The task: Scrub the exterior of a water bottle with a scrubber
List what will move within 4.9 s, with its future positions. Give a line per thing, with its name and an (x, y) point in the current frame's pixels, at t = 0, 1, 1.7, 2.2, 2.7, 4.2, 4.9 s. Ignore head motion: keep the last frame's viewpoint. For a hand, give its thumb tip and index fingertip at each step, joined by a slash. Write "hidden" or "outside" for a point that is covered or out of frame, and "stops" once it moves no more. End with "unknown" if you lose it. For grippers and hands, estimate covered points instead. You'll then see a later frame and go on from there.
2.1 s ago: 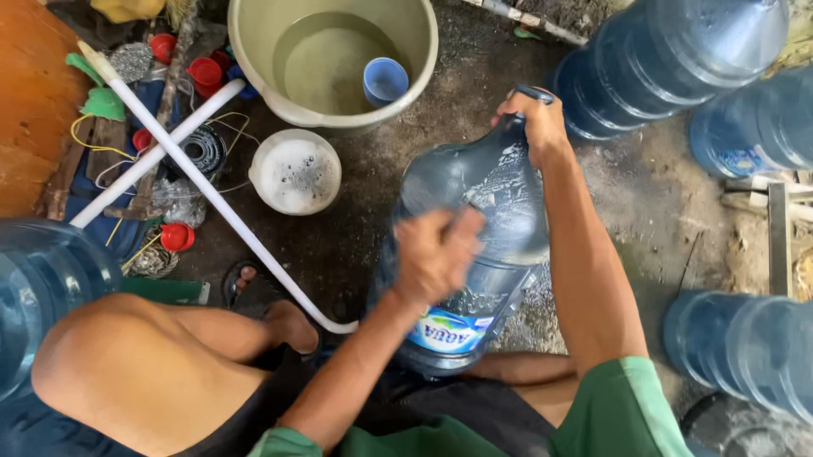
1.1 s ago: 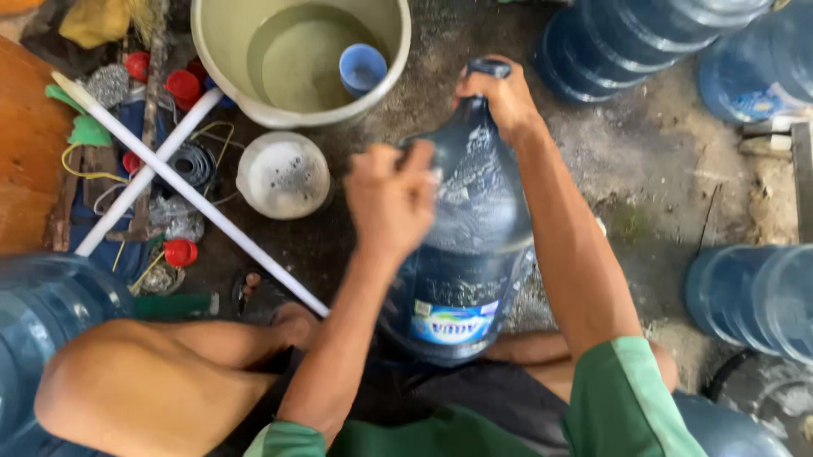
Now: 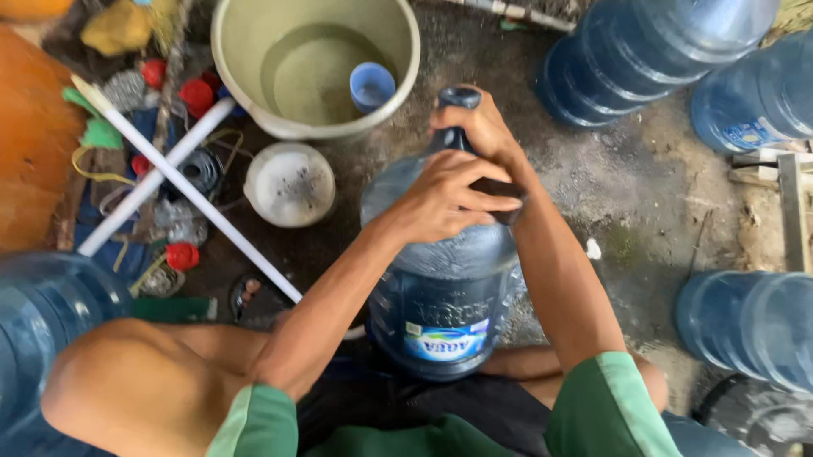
large blue water bottle: (442, 254) (461, 240) (475, 234) (474, 237) (469, 247) (464, 242) (473, 240)
dark scrubbing sponge: (499, 199) (395, 173) (416, 183) (427, 199) (525, 217) (422, 149) (412, 172)
left hand: (499, 222)/(517, 202) (394, 183)/(387, 160) (428, 202)/(424, 166) (438, 211)/(429, 185) (527, 241)/(541, 220) (423, 168)/(432, 146) (420, 189)/(421, 165)
right hand: (421, 123)/(429, 110) (469, 110)/(475, 119) (502, 103)/(505, 94) (495, 108)/(497, 99) (483, 113)/(487, 112) (465, 122)/(466, 122) (498, 106)/(505, 97)

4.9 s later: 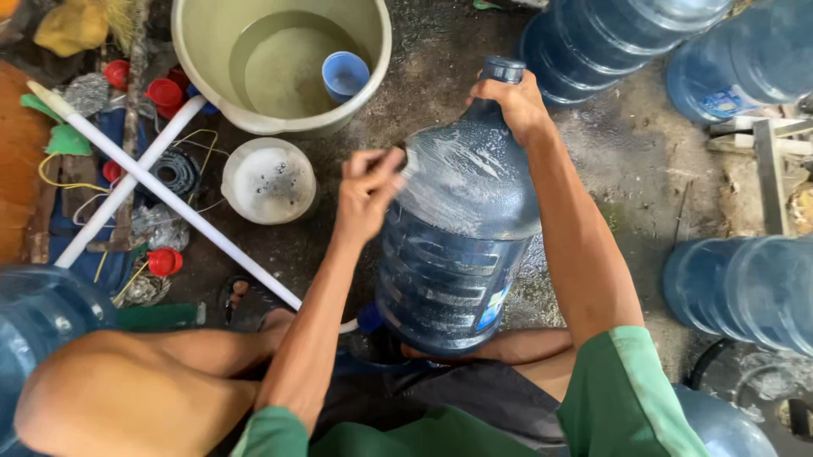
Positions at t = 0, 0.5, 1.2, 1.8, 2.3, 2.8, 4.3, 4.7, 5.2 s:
large blue water bottle: (457, 228) (463, 225) (449, 201) (440, 201) (442, 198) (442, 198) (446, 200) (450, 197) (451, 193)
dark scrubbing sponge: (391, 163) (386, 211) (375, 196) (371, 201) (281, 178) (453, 174) (465, 184) (434, 170) (402, 165)
left hand: (400, 180)/(399, 155) (385, 218)/(375, 197) (375, 196)/(370, 181) (369, 196)/(364, 195) (290, 192)/(272, 173) (442, 194)/(460, 169) (464, 208)/(458, 169) (448, 172)/(424, 151) (423, 161)/(385, 148)
right hand: (474, 91)/(482, 82) (480, 85)/(495, 77) (524, 160)/(505, 163) (491, 172)/(503, 174) (475, 195)/(491, 175) (425, 221)/(484, 173) (449, 222)/(501, 173) (451, 228)/(505, 176) (440, 222)/(506, 175)

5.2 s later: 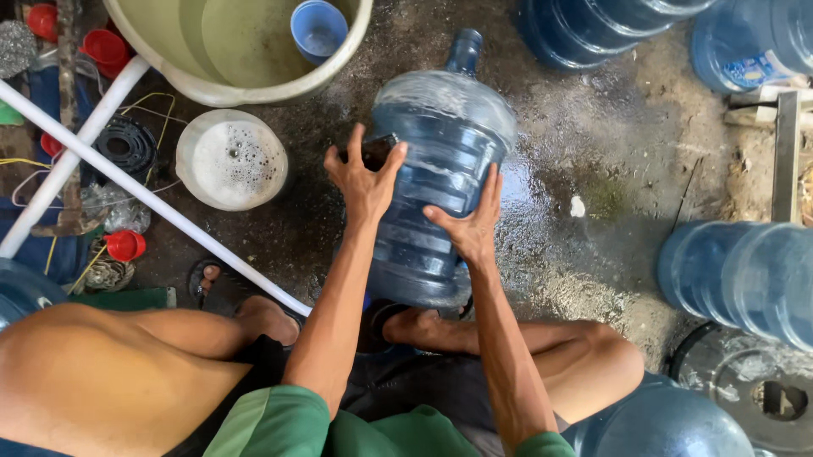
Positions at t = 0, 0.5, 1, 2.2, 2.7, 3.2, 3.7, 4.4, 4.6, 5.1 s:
large blue water bottle: (434, 182) (420, 179) (419, 174) (421, 178) (423, 177) (417, 182) (419, 179) (434, 183) (442, 190) (432, 195)
dark scrubbing sponge: (377, 150) (455, 185) (381, 157) (422, 194) (348, 165) (442, 184) (394, 114) (398, 113) (411, 121) (365, 136)
left hand: (401, 147)/(358, 128) (482, 212)/(454, 159) (404, 165)/(349, 145) (455, 213)/(417, 167) (372, 162)/(331, 156) (468, 205)/(430, 155) (426, 120)/(366, 93) (429, 118)/(390, 102) (436, 133)/(403, 108) (370, 131)/(350, 134)
right hand: (421, 216)/(498, 162) (424, 204)/(471, 162) (397, 205)/(478, 155) (424, 207)/(481, 166) (403, 219)/(480, 171) (409, 215)/(479, 175) (400, 218)/(478, 170) (423, 222)/(497, 177) (443, 231)/(507, 186) (504, 206)/(478, 195)

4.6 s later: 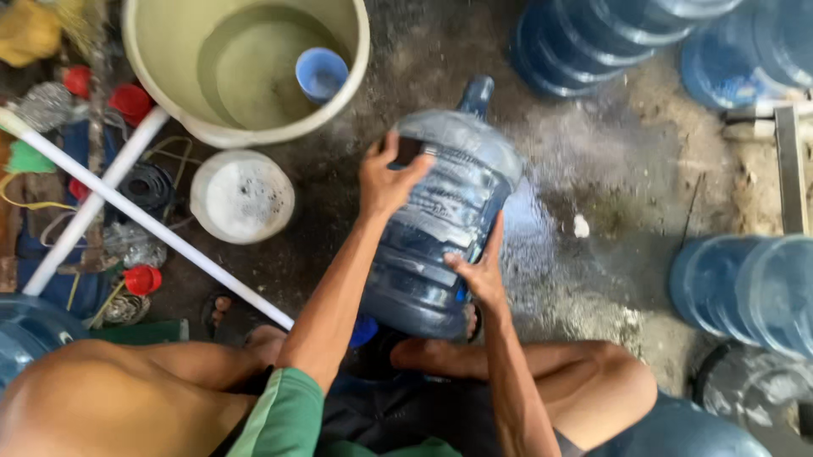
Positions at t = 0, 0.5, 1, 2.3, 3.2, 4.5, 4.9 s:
large blue water bottle: (438, 216) (431, 220) (423, 210) (442, 217) (409, 220) (417, 219) (404, 214)
dark scrubbing sponge: (406, 151) (363, 167) (443, 204) (378, 182) (420, 219) (355, 150) (361, 152)
left hand: (431, 161)/(399, 139) (367, 162)/(350, 165) (475, 229)/(440, 176) (390, 180)/(375, 173) (445, 246)/(414, 194) (367, 140)/(341, 163) (491, 213)/(475, 161)
right hand: (441, 255)/(503, 209) (503, 228)/(478, 217) (421, 246)/(485, 217) (452, 258)/(514, 221) (416, 248)/(478, 210) (403, 255)/(487, 208) (382, 249)/(466, 204)

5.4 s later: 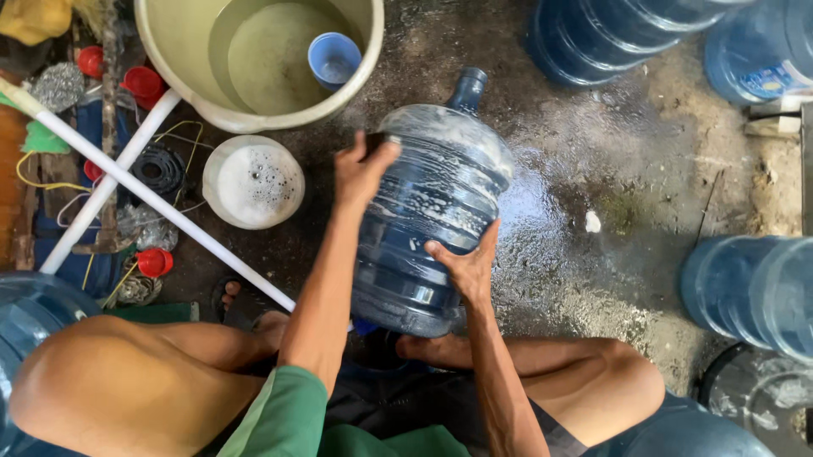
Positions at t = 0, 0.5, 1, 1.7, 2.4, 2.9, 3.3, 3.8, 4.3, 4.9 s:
large blue water bottle: (427, 213) (440, 221) (439, 217) (431, 216) (420, 208) (397, 194) (397, 195) (393, 190) (410, 200) (432, 198)
dark scrubbing sponge: (379, 145) (400, 194) (373, 177) (352, 200) (412, 224) (316, 197) (333, 236) (397, 239) (325, 200) (397, 235)
left hand: (395, 148)/(366, 137) (420, 221)/(393, 167) (380, 172)/(371, 178) (366, 189)/(354, 189) (437, 241)/(407, 197) (340, 203)/(303, 184) (360, 245)/(319, 210) (421, 255)/(393, 206) (342, 208)/(313, 190) (423, 270)/(396, 212)
right hand: (425, 250)/(502, 217) (461, 257)/(515, 228) (469, 255)/(517, 230) (448, 254)/(509, 227) (492, 241)/(491, 213) (434, 236)/(452, 213) (438, 238)/(455, 220) (437, 238)/(455, 221) (447, 239)/(440, 239) (473, 242)/(460, 245)

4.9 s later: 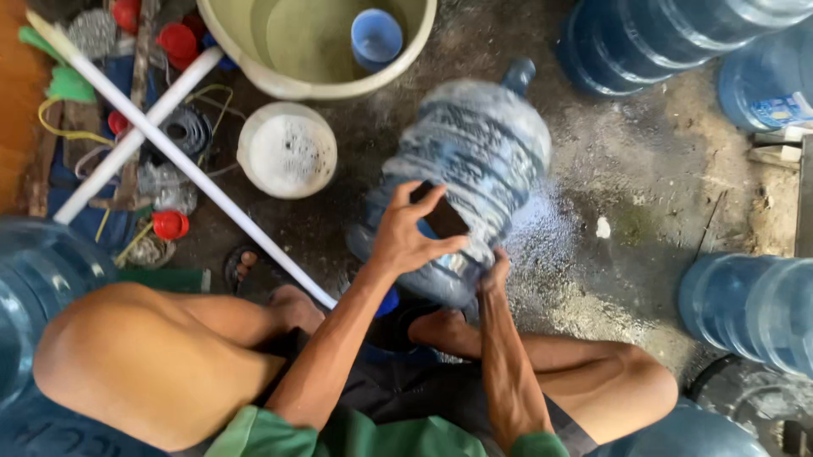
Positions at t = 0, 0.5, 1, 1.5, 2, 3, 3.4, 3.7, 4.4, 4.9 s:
large blue water bottle: (455, 188) (468, 180) (481, 195) (450, 173) (465, 176) (453, 174) (452, 178) stops
dark scrubbing sponge: (440, 213) (415, 191) (407, 179) (396, 196) (437, 208) (406, 148) (390, 142) (501, 126) (419, 98) (394, 106)
left hand: (462, 249)/(440, 190) (439, 209)/(413, 174) (412, 183)/(408, 175) (421, 207)/(385, 176) (466, 228)/(437, 185) (431, 153)/(392, 138) (406, 144)/(380, 140) (524, 154)/(498, 101) (451, 107)/(409, 91) (407, 97)/(388, 117)
right hand: (492, 234)/(477, 237) (508, 203)/(531, 199) (550, 200)/(524, 225) (491, 177)/(501, 176) (507, 194)/(530, 188) (443, 215)/(514, 181) (455, 210)/(520, 181) (455, 216)/(516, 189) (444, 204)/(519, 178) (457, 212)/(520, 181)

